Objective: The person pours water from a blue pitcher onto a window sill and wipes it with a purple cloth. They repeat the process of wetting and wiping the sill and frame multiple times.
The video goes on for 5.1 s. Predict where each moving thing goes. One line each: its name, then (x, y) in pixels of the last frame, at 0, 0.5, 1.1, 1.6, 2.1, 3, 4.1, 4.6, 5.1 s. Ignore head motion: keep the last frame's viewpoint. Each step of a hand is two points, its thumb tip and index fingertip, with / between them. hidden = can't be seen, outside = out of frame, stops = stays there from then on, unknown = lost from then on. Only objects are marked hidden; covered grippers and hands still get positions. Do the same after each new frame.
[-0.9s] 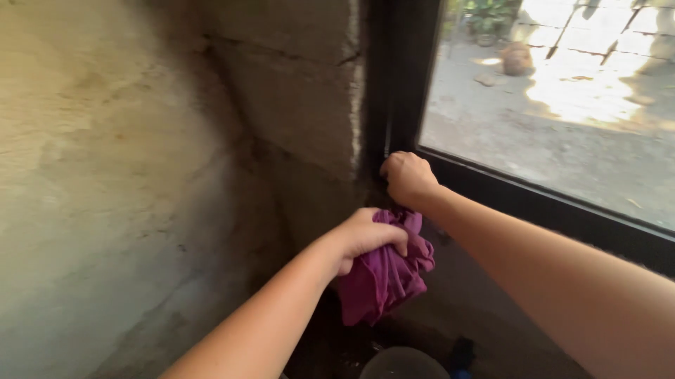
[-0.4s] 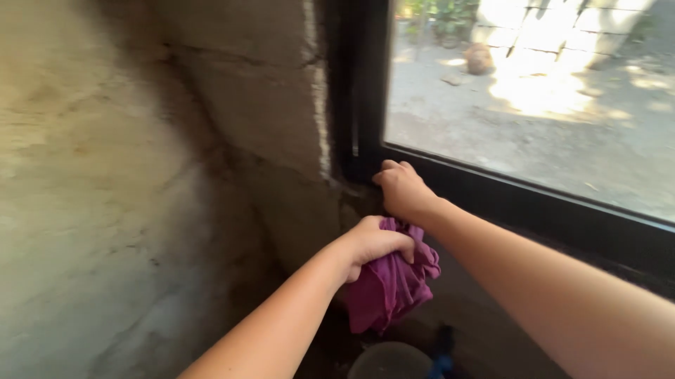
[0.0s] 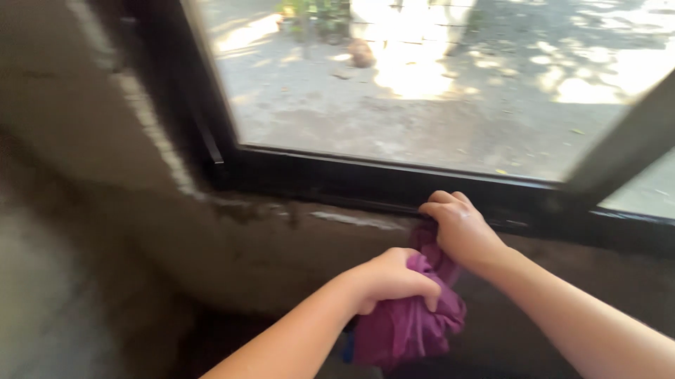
purple cloth: (413, 307) (498, 285) (436, 275) (351, 311) (351, 322) (286, 341) (327, 263) (408, 250) (563, 308)
left hand: (434, 302)/(431, 283) (516, 313)/(512, 278) (421, 333)/(398, 257) (318, 346)/(329, 295) (369, 351)/(359, 296) (289, 360)/(288, 315) (313, 253)/(335, 225) (413, 243)/(425, 211) (635, 311)/(652, 270)
right hand: (446, 227)/(419, 211) (534, 202)/(530, 187) (505, 156)/(504, 127) (412, 201)/(400, 172) (357, 225)/(352, 207) (317, 274)/(312, 260) (350, 323)/(354, 310) (452, 275)/(446, 272) (638, 334)/(612, 338)

